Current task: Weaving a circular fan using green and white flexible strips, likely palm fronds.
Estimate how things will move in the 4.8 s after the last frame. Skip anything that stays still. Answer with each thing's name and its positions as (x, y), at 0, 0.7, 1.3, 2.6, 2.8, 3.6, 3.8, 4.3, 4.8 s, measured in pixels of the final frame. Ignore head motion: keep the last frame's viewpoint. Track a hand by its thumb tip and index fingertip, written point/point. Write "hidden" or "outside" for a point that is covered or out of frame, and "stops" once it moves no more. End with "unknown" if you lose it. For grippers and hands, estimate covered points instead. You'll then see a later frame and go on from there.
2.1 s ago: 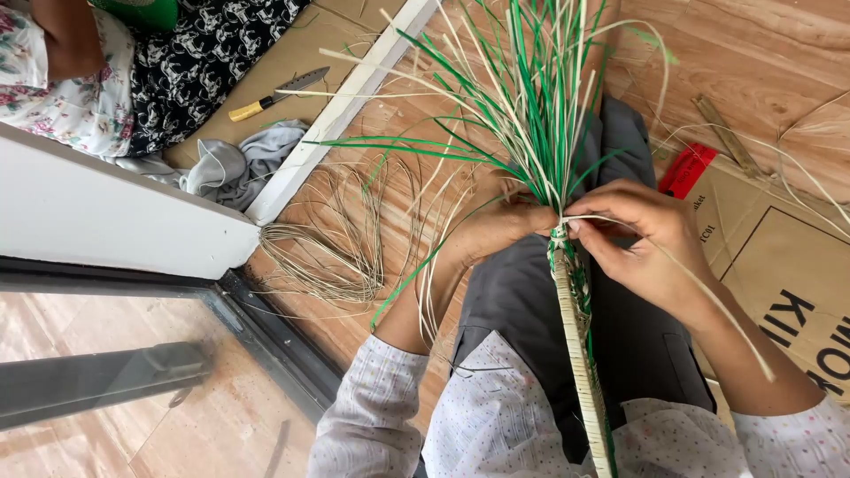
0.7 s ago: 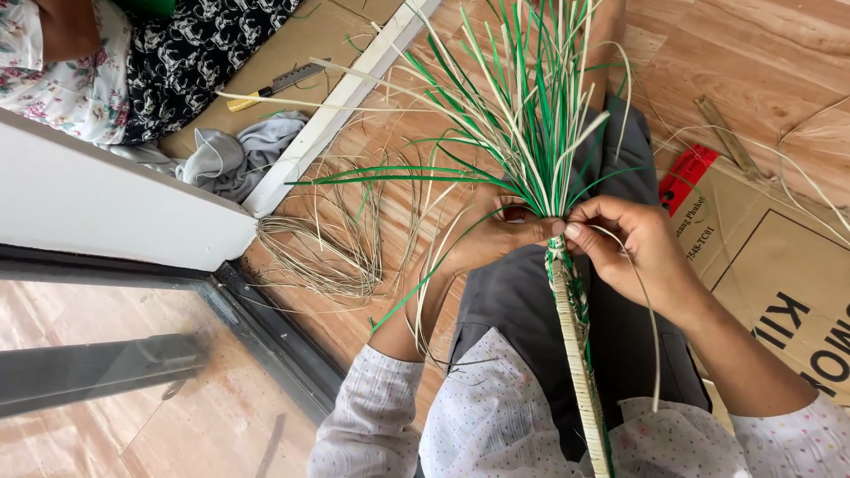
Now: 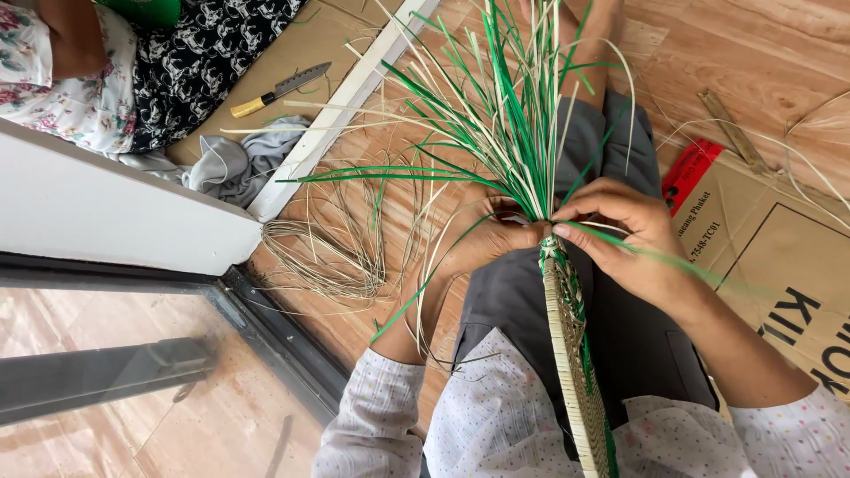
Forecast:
green and white woven fan with loose strips: (567, 325) (564, 332) (602, 314) (602, 315) (603, 318) (615, 325) (616, 329) (613, 329) (610, 325)
left hand: (552, 231)/(542, 219) (538, 234)/(533, 224) (572, 209)/(579, 198) (596, 221)/(592, 201) (602, 226)/(597, 201) (611, 233)/(599, 217) (615, 236)/(599, 224) (606, 232)/(594, 222) (604, 234)/(589, 216)
right hand: (556, 222)/(555, 212) (567, 247)/(549, 248) (571, 241)/(565, 226) (597, 195)/(607, 179) (631, 192)/(634, 190) (647, 272)/(660, 273) (635, 253)/(637, 242) (614, 239)/(621, 229) (617, 233)/(616, 227)

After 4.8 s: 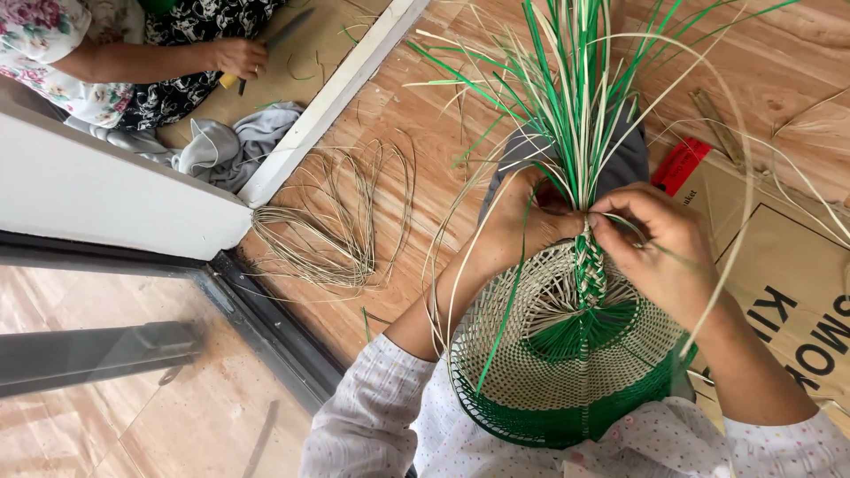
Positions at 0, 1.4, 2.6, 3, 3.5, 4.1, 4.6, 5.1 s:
green and white woven fan with loose strips: (587, 311) (590, 316) (590, 309) (593, 313) (589, 313) (599, 314) (611, 319) (622, 325)
left hand: (585, 222)/(572, 204) (585, 227)/(565, 213) (571, 215)/(559, 208) (579, 217)/(574, 211) (570, 217)/(565, 219) (600, 225)/(556, 244) (605, 237)/(591, 252) (612, 220)/(615, 224)
right hand: (597, 221)/(596, 214) (598, 236)/(594, 225) (583, 217)/(588, 208) (586, 230)/(579, 234) (587, 227)/(580, 225) (606, 227)/(599, 217) (627, 234)/(629, 244) (636, 225)/(631, 237)

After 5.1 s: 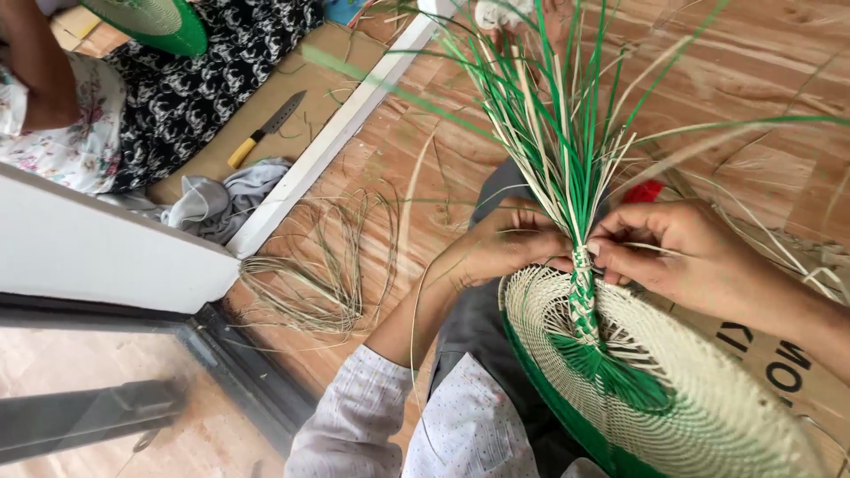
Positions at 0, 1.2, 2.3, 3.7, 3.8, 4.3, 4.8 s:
left hand: (572, 248)/(575, 251) (581, 250)/(574, 255) (596, 253)/(588, 263) (592, 251)/(563, 262) (596, 255)/(585, 260) (593, 256)/(574, 265) (588, 252)/(584, 262)
right hand: (592, 251)/(590, 262) (611, 255)/(610, 246) (613, 213)/(617, 202) (616, 276)/(619, 253) (618, 271)/(624, 258) (610, 267)/(615, 247) (614, 269)/(610, 253)

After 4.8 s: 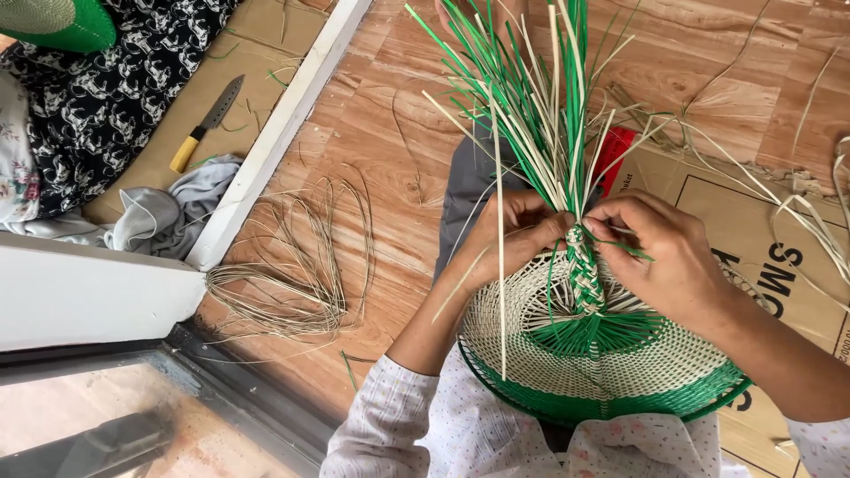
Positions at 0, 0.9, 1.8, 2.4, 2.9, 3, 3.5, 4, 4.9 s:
green and white woven fan with loose strips: (590, 313) (594, 315) (583, 317) (601, 321) (643, 360) (651, 357) (638, 341) (617, 331) (629, 351)
left hand: (571, 220)/(568, 230) (573, 256)/(573, 244) (571, 204)/(537, 221) (571, 251)/(570, 251) (590, 305)/(603, 265) (594, 292)/(614, 299) (630, 250)/(630, 256) (617, 220)/(604, 230) (628, 271)/(616, 290)
right hand: (600, 234)/(594, 218) (597, 228)/(589, 219) (596, 231)/(588, 219) (652, 224)/(664, 233) (809, 256)/(797, 248) (819, 259)/(806, 251) (703, 244)/(697, 234) (655, 238)/(639, 234) (628, 279)/(606, 264)

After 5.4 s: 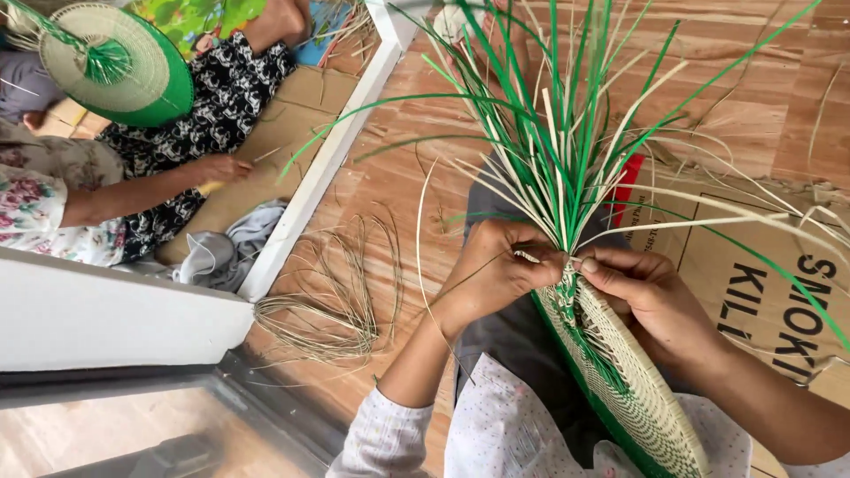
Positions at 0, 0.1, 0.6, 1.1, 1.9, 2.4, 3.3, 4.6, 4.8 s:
green and white woven fan with loose strips: (587, 339) (585, 339) (581, 343) (583, 340) (587, 347) (589, 351) (588, 343) (559, 342) (537, 349)
left hand: (556, 266)/(553, 271) (552, 269)/(546, 273) (554, 266)/(541, 267) (559, 264)/(563, 254) (570, 265)/(562, 256) (569, 268)/(568, 264) (569, 255)/(551, 271) (519, 263)/(510, 265) (481, 272)/(477, 275)
right hand: (583, 271)/(569, 265) (587, 273)/(570, 263) (591, 271)/(576, 262) (601, 244)/(593, 222) (608, 278)/(603, 268) (608, 318)/(589, 295) (587, 261)/(583, 249) (530, 255)/(526, 251) (503, 258)/(501, 254)

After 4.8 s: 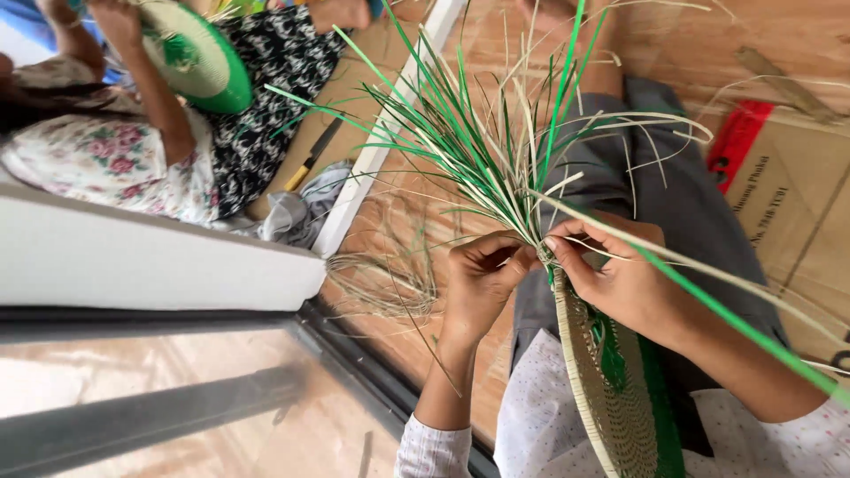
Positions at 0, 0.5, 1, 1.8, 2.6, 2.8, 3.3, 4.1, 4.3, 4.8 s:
green and white woven fan with loose strips: (591, 339) (585, 339) (590, 326) (600, 314) (601, 316) (604, 318) (604, 313) (593, 299) (580, 296) (581, 308)
left hand: (535, 249)/(531, 251) (535, 253)/(530, 248) (534, 226)/(505, 250) (563, 228)/(539, 244) (568, 242)/(562, 237) (574, 238)/(572, 230) (579, 230)/(565, 247) (563, 216)/(566, 228) (540, 203)/(543, 223) (557, 217)/(561, 229)
right hand: (558, 237)/(556, 233) (553, 233)/(547, 235) (564, 227)/(564, 225) (595, 203)/(581, 186) (589, 237)/(571, 227) (589, 231)/(590, 222) (618, 266)/(601, 250) (576, 205)/(558, 198) (577, 222)/(583, 222) (572, 218)/(575, 208)

